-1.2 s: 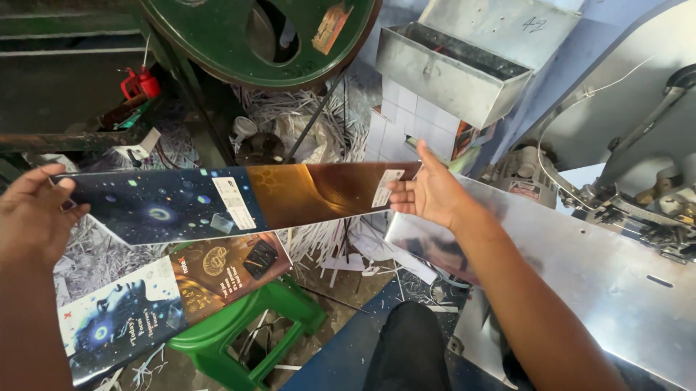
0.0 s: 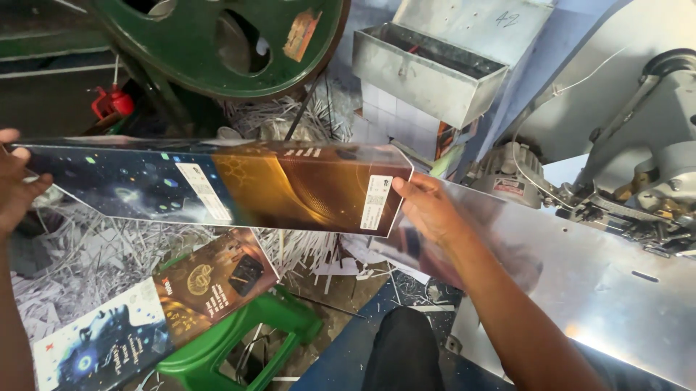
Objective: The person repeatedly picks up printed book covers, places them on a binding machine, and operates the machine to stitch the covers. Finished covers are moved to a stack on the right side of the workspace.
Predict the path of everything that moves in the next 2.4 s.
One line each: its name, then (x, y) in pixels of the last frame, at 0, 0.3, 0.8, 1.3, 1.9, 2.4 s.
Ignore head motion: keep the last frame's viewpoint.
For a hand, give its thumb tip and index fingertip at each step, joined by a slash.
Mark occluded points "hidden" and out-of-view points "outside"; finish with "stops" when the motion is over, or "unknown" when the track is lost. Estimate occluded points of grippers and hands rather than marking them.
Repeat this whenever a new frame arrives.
blue and gold printed book cover: (220, 187) (267, 167) (341, 191) (367, 207) (384, 212) (414, 224)
left hand: (20, 153)/(19, 140) (90, 119)/(82, 107) (217, 123)/(219, 111) (268, 134)/(271, 123) (288, 139)/(293, 132) (314, 147)/(320, 140)
right hand: (400, 182)/(389, 174) (439, 173)/(426, 164) (499, 206)/(484, 203) (506, 224)/(520, 237) (529, 229)/(541, 244) (570, 244)/(576, 268)

